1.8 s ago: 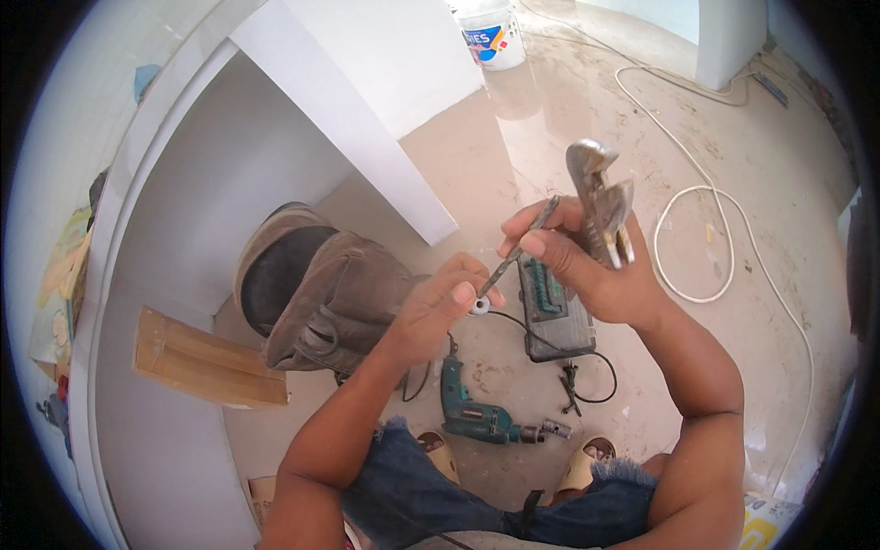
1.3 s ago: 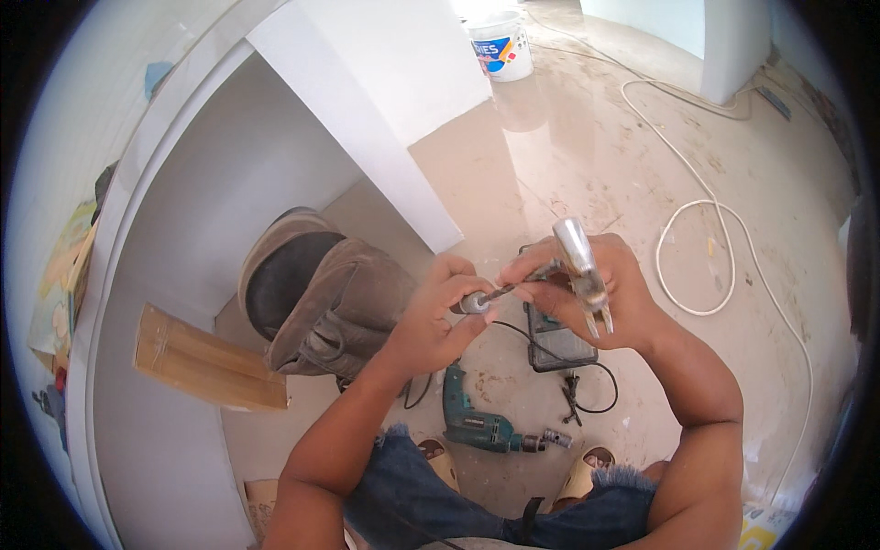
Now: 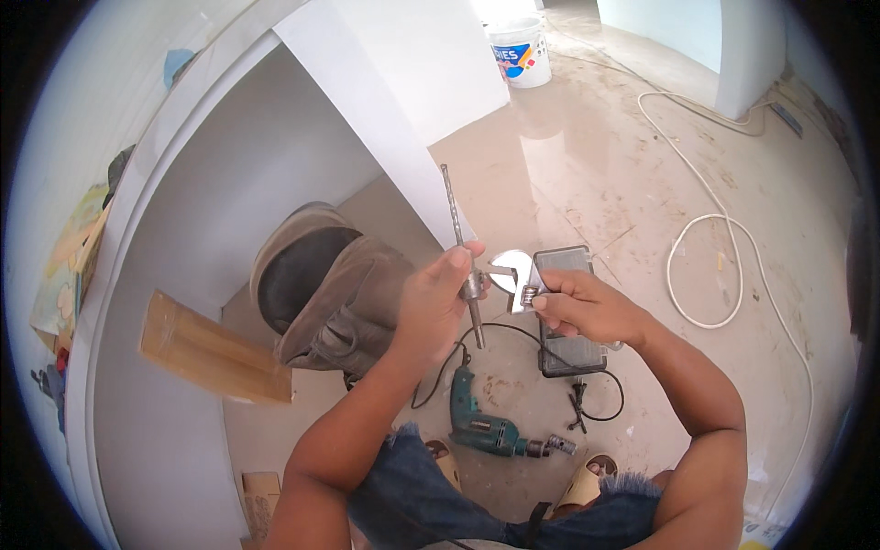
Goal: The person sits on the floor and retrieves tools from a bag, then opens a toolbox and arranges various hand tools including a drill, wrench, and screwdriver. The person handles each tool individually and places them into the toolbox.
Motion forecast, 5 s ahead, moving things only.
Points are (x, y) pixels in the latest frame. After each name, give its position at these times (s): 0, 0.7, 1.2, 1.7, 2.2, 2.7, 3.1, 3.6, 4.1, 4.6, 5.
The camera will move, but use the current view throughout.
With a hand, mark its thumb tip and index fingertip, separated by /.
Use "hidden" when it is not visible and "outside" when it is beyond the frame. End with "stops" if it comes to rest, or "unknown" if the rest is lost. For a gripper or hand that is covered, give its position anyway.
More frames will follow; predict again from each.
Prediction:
silver adjustable wrench: (539, 293) (514, 312) (507, 330) (499, 327) (500, 329) (499, 311) (499, 307) (497, 317) (501, 315) (501, 330) (564, 314)
steel drill bit: (452, 206) (432, 199) (419, 207) (422, 209) (429, 209) (426, 202) (430, 198) (428, 220) (434, 216) (441, 233) (490, 268)
metal hole saw arbor: (472, 293) (457, 281) (450, 272) (450, 272) (454, 275) (455, 273) (455, 272) (456, 287) (461, 284) (464, 300) (465, 330)
left hand: (455, 252)/(477, 249) (427, 242)/(464, 251) (420, 239)/(460, 257) (423, 241)/(460, 261) (425, 245)/(462, 265) (427, 237)/(461, 262) (427, 233)/(463, 256) (430, 249)/(463, 278) (434, 248)/(472, 278) (451, 265)/(478, 298) (463, 286)/(480, 330)
right hand: (536, 301)/(523, 307) (504, 308)/(504, 331) (494, 317)/(492, 339) (488, 318)/(487, 340) (488, 321)/(487, 344) (495, 315)/(504, 335) (495, 311)/(500, 329) (492, 330)/(492, 331) (498, 328)/(507, 335) (502, 345)/(507, 348) (567, 329)/(575, 332)

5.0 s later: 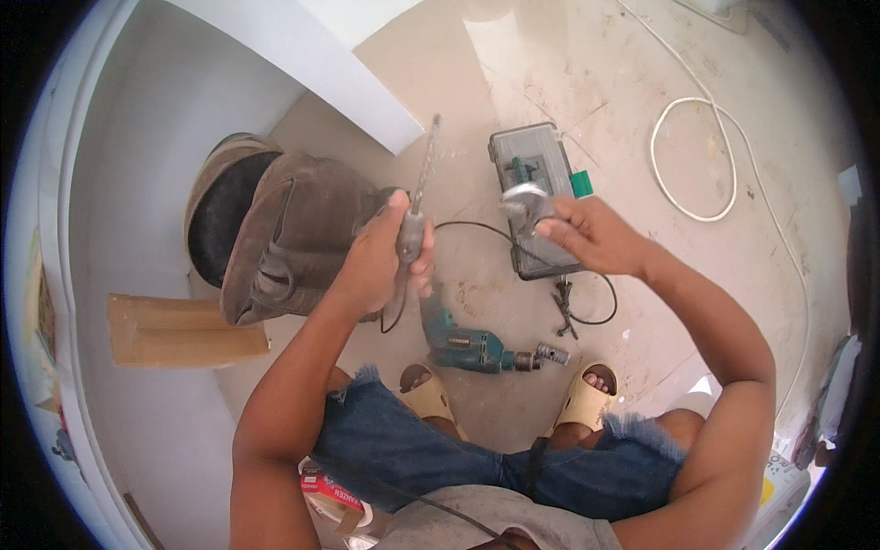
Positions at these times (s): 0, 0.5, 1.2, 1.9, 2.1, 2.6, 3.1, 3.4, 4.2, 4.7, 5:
silver adjustable wrench: (533, 210) (585, 315) (600, 306) stops
steel drill bit: (428, 162) (445, 147) (452, 160) (457, 156) (460, 157) (478, 162) (469, 160) (471, 156) (601, 190) (603, 188) (575, 161)
metal hole saw arbor: (408, 247) (447, 238) (477, 248) (480, 243) (479, 244) (479, 251) (479, 246) (477, 244) (497, 246) (451, 233) (440, 229)
left hand: (395, 192)/(427, 244) (427, 191)/(461, 204) (465, 200)/(476, 217) (469, 200)/(479, 212) (473, 201)/(478, 212) (482, 212)/(484, 221) (475, 207)/(480, 217) (477, 201)/(483, 214) (498, 258)/(508, 234) (440, 206)/(453, 205) (425, 199)/(445, 199)
right hand: (540, 230)/(551, 232) (583, 326)/(586, 317) (485, 226)/(500, 243) (490, 225)/(498, 228) (491, 235)/(501, 243) (492, 241)/(505, 247) (493, 234)/(506, 245) (494, 235)/(504, 240) (600, 189)/(603, 183) (590, 195)/(591, 203) (560, 173)/(563, 183)

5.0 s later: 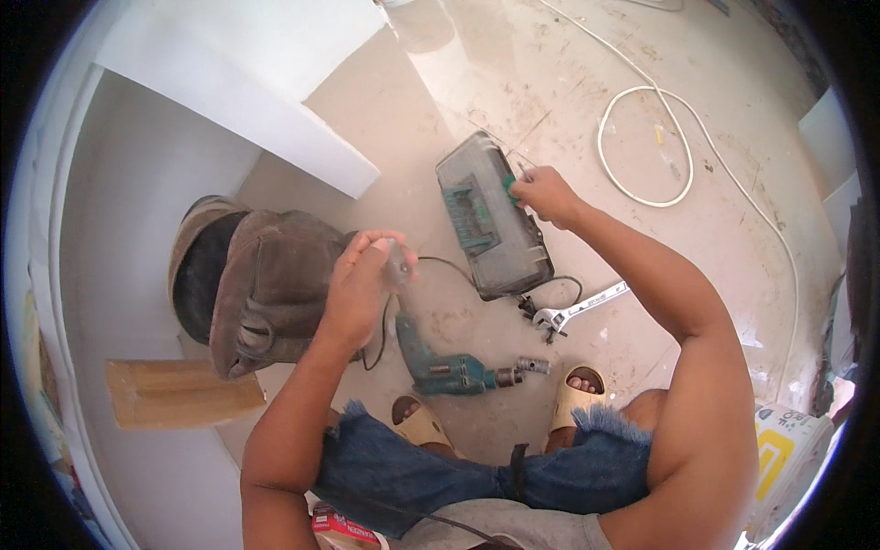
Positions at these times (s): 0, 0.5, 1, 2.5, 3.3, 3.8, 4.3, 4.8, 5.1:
steel drill bit: (525, 176) (455, 188) (542, 218) (604, 155) hidden hidden (545, 180) hidden hidden
metal hole saw arbor: (397, 267) (397, 261) hidden (343, 259) (349, 255) (350, 255) (356, 257) stops
black toolbox with gray lid and green handle: (495, 217) (469, 232) (476, 236) stops
red-handled snips: hidden hidden (498, 201) (598, 200) (569, 216) stops
left hand: (380, 242)/(399, 238) (427, 261)/(404, 258) (412, 292)/(396, 282) (353, 243)/(357, 228) (363, 235)/(363, 225) (367, 234)/(368, 222) (373, 236)/(373, 222) (377, 235)/(375, 224) (376, 241)/(374, 230)
right hand: (512, 191)/(518, 200) (449, 207)/(468, 205) (542, 235)/(555, 232) (595, 174)/(600, 179) (553, 254)/(552, 248) (554, 251)/(553, 244) (543, 194)/(551, 193) (488, 215)/(497, 211) (490, 210)/(497, 191)

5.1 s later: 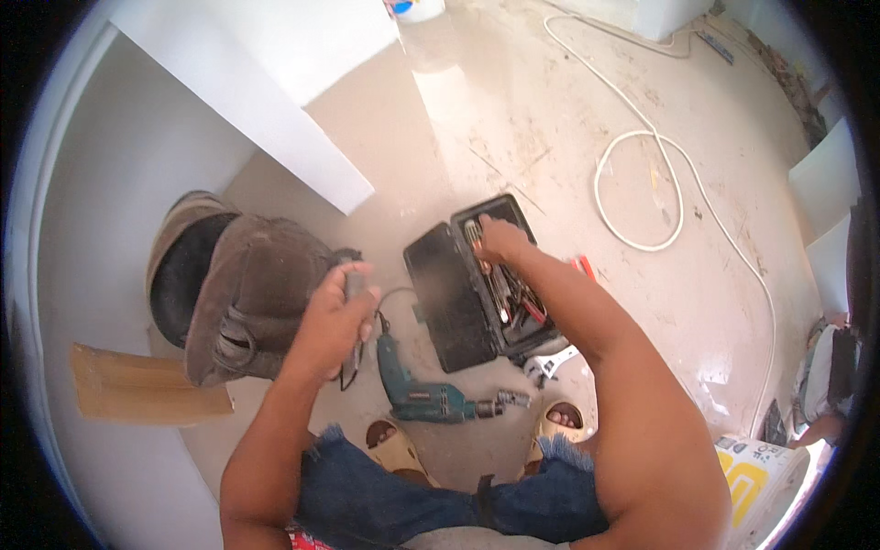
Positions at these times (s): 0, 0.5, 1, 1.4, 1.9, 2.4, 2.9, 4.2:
right hand: (480, 247)/(488, 226) (506, 235)/(514, 220) (508, 276)/(505, 270) (523, 262)/(521, 255) (505, 268)/(500, 267) (492, 243)/(495, 226) (490, 254)/(498, 237) (513, 243)/(514, 235)

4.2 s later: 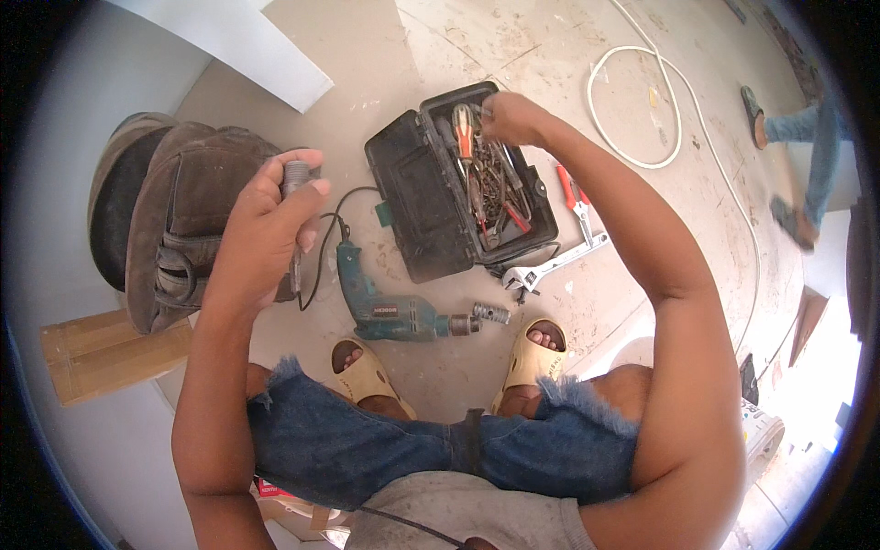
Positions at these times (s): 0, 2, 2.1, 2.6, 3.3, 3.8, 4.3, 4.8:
right hand: (489, 138)/(491, 130) (491, 152)/(497, 143) (515, 202)/(512, 194) (518, 221)/(522, 221) (516, 167)/(507, 159) (503, 134)/(511, 127) (509, 156)/(520, 152) (501, 193)/(508, 199)

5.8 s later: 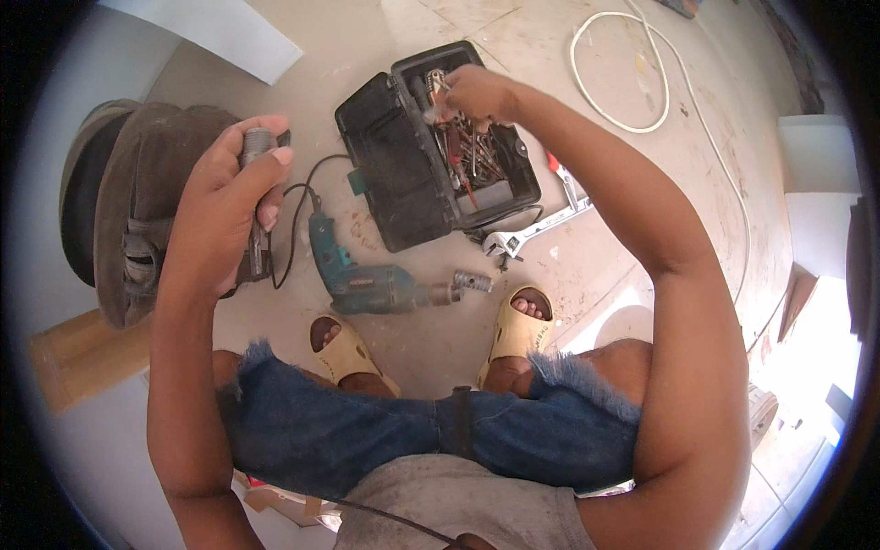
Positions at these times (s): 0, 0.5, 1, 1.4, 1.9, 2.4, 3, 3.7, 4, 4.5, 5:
steel drill bit: hidden (506, 111) (476, 130) (452, 130) (375, 32) (339, 71) (315, 128) (328, 109) (325, 100) (357, 66) (351, 69)
metal hole saw arbor: (256, 176) (253, 173) (246, 173) (283, 159) (257, 149) (278, 157) (264, 145) (302, 161) (301, 161) (330, 166) (422, 176)
left hand: (287, 149)/(286, 130) (285, 151)/(284, 128) (281, 154)/(282, 127) (312, 192)/(314, 135) (301, 167)/(304, 128) (287, 181)/(318, 120) (269, 174)/(293, 122) (314, 196)/(326, 128) (316, 197)/(331, 129) (346, 206)/(346, 134) (324, 168)/(333, 140)
right hand: (456, 114)/(452, 113) (499, 113)/(504, 122) (457, 115)/(448, 117) (457, 93)/(449, 95) (405, 4)/outside (365, 65)/(347, 51) (345, 149)/(315, 120) (338, 133)/(308, 97) (350, 122)/(340, 100) (351, 69)/(368, 88) (366, 78)/(365, 81)

